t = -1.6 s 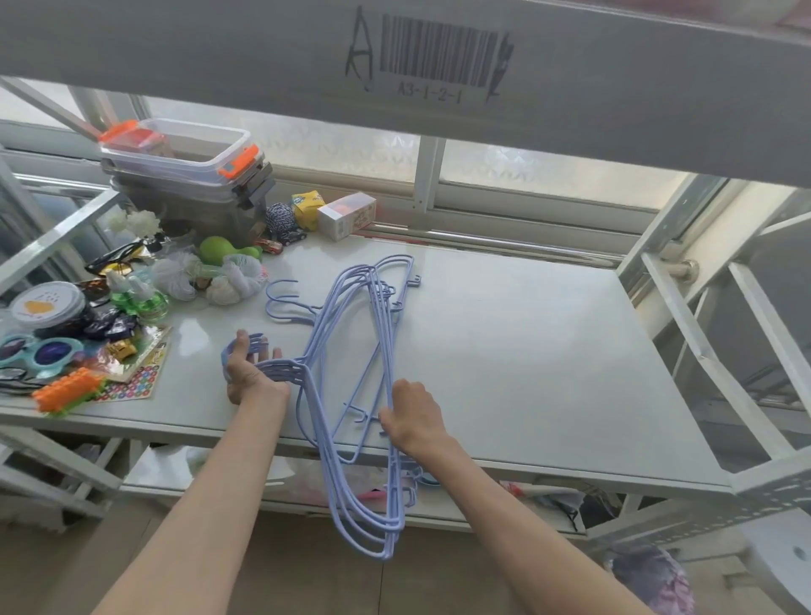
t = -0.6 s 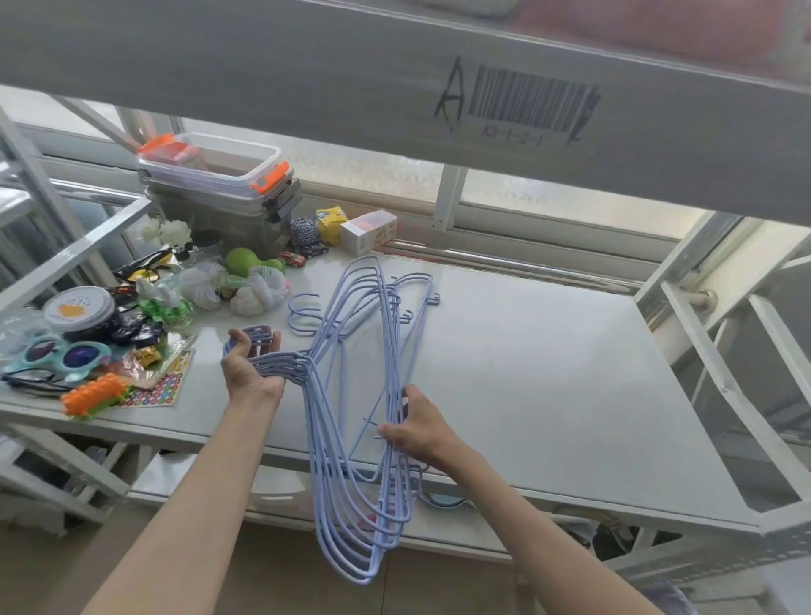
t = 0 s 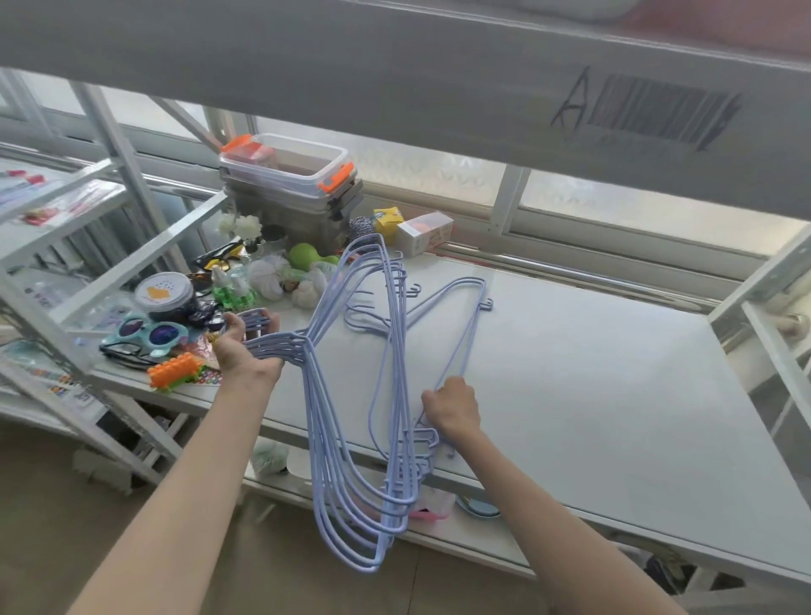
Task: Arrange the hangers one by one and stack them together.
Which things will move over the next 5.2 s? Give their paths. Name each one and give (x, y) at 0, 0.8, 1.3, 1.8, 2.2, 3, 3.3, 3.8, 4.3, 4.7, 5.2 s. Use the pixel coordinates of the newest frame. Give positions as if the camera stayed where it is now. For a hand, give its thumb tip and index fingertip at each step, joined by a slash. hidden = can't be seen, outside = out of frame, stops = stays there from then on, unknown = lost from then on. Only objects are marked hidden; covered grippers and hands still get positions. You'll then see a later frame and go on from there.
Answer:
bunch of blue hangers: (361, 393) (413, 401) (483, 425) (560, 455) (596, 457) (613, 458) (613, 461) (574, 444) (464, 406) (380, 392) (374, 402)
single blue hanger: (424, 358) (504, 357) (623, 391) (694, 386) (627, 411) hidden hidden hidden hidden hidden hidden
single blue hanger: (418, 360) (418, 360) (418, 360) (418, 360) (418, 360) (418, 360) (418, 360) (418, 360) (418, 360) (425, 367) (446, 374)
left hand: (243, 312)/(244, 311) (300, 315)/(305, 319) (381, 326)/(389, 331) (445, 356)/(457, 360) (480, 358)/(494, 367) (485, 363)/(505, 369) (481, 367)/(500, 377) (465, 356)/(477, 362) (354, 307)/(368, 311) (268, 297)/(275, 298) (268, 304)/(277, 308)
right hand: (431, 395)/(436, 402) (541, 390)/(534, 403) (661, 435)/(651, 448) (741, 432)/(730, 443) (692, 440)/(695, 462) (673, 476)/(674, 487) (655, 481)/(687, 498) (674, 423)/(658, 474) (526, 430)/(535, 445) (434, 410)/(447, 422) (473, 406)/(477, 409)

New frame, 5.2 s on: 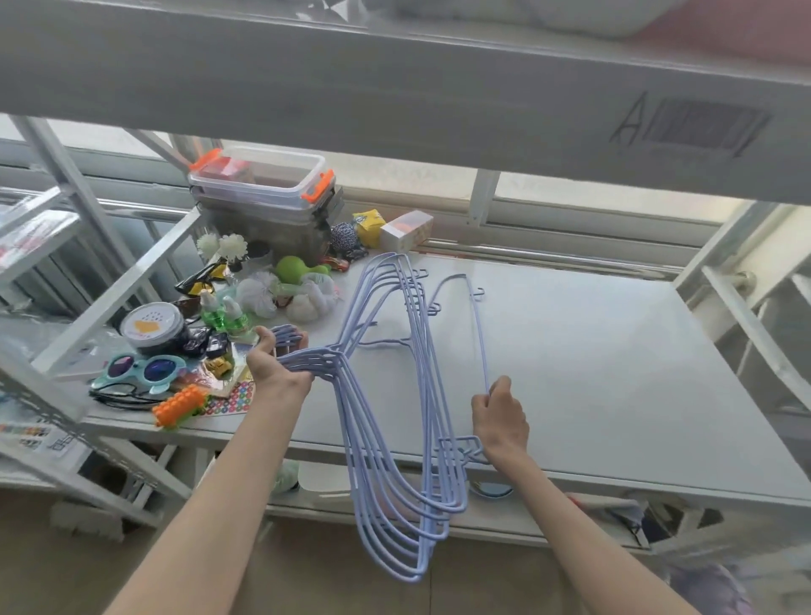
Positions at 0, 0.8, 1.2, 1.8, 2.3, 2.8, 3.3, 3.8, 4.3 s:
bunch of blue hangers: (390, 406) (491, 423) (549, 438) (580, 420) (579, 412) (590, 416) (590, 417) (579, 408) (563, 404)
single blue hanger: (451, 368) (627, 377) (651, 361) (604, 380) (584, 392) hidden hidden hidden hidden
left hand: (270, 324)/(281, 327) (367, 344)/(382, 350) (427, 366)/(442, 369) (466, 361)/(479, 366) (459, 354)/(479, 360) (485, 351)/(473, 358) (484, 362)/(481, 359) (474, 354)/(472, 370) (460, 352)/(439, 356)
right hand: (487, 396)/(491, 398) (670, 421)/(664, 428) (712, 409)/(709, 415) (682, 401)/(686, 417) (657, 415)/(663, 430) (647, 427)/(647, 436) (622, 435)/(645, 439) (628, 436)/(644, 433) (605, 433)/(621, 431)

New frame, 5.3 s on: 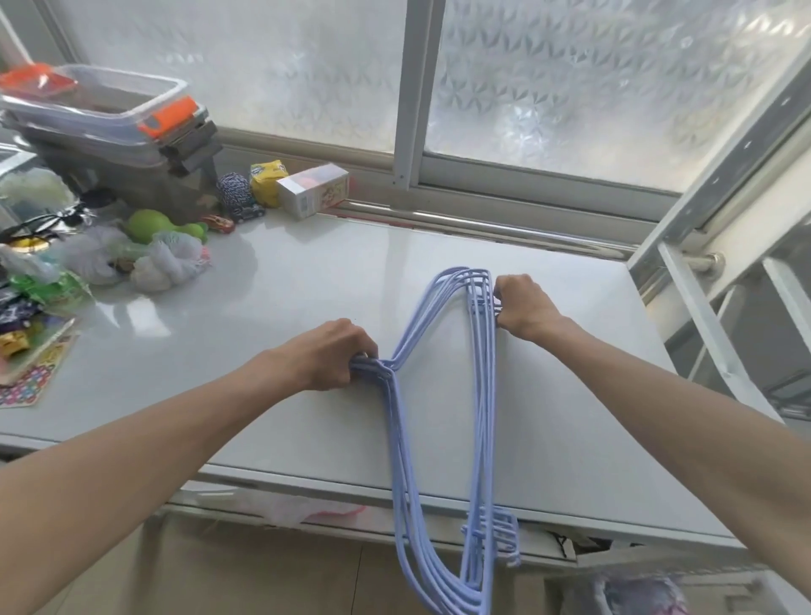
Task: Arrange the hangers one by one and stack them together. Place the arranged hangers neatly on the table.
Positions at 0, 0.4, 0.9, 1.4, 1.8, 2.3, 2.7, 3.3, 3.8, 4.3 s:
bunch of blue hangers: (438, 412) (443, 409) (437, 406) (436, 402) (434, 403) (435, 404) (426, 402) stops
left hand: (348, 366)/(366, 371) (334, 362)/(355, 372) (334, 368)/(362, 371) (346, 373)/(344, 370) (341, 365)/(337, 368) (337, 359)/(349, 373) (329, 364)/(337, 369) (322, 358)/(334, 366) (322, 356)/(336, 360) (368, 377)/(337, 355)
right hand: (494, 320)/(501, 310) (493, 321)/(501, 320) (480, 320)/(477, 306) (487, 309)/(493, 301) (471, 270)/(482, 277) (472, 280)/(483, 271) (481, 270)/(483, 272) (475, 308)/(480, 300) (485, 295)/(489, 306) (476, 316)/(471, 313)

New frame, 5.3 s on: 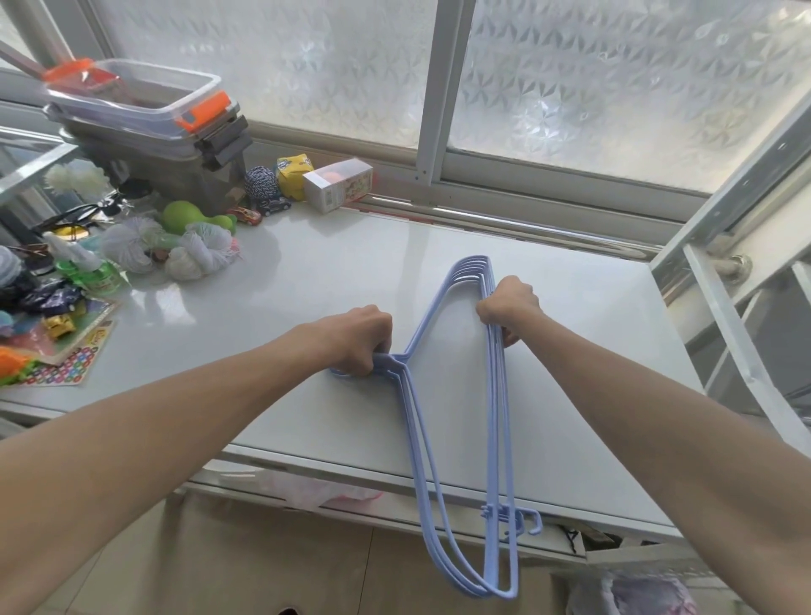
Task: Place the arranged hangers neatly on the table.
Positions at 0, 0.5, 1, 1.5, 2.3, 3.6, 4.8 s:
left hand: (357, 353)/(356, 353) (361, 360)/(361, 361) (354, 359)/(356, 354) (359, 361)/(357, 355) (354, 378)/(353, 367) (368, 362)/(364, 362) (359, 363)/(346, 361)
right hand: (494, 314)/(494, 311) (485, 320)/(488, 312) (486, 329)/(497, 302) (496, 316)/(500, 309) (493, 330)/(493, 320) (485, 335)/(500, 316) (498, 322)/(503, 304)

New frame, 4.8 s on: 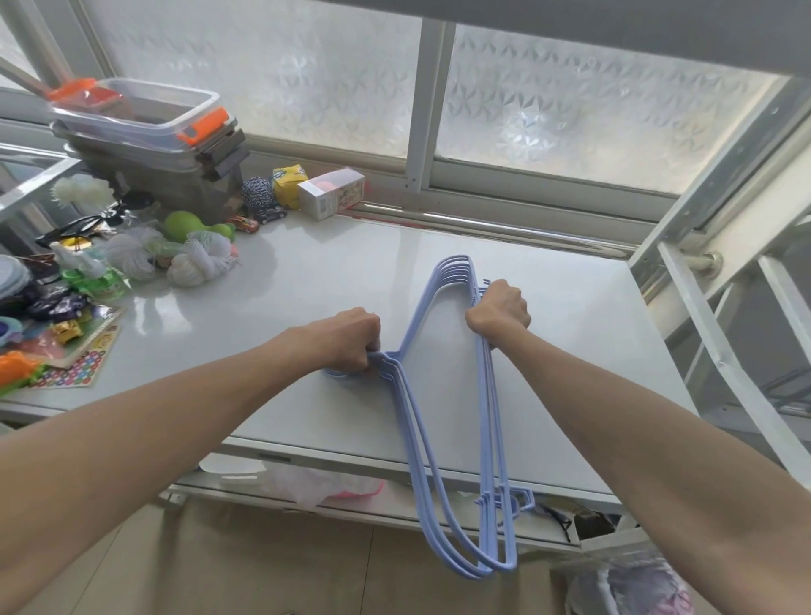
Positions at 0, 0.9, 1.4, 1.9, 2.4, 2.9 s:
bunch of blue hangers: (444, 387) (450, 388) (540, 390) (616, 381) (622, 373) (623, 372)
left hand: (357, 358)/(345, 355) (353, 355)/(353, 357) (448, 350)/(450, 354) (531, 344)/(538, 347) (536, 335)/(544, 339) (568, 343)/(543, 334)
right hand: (486, 316)/(490, 300) (490, 358)/(490, 343) (578, 364)/(577, 346) (647, 363)/(651, 344) (648, 351)/(654, 334) (657, 335)/(656, 328)

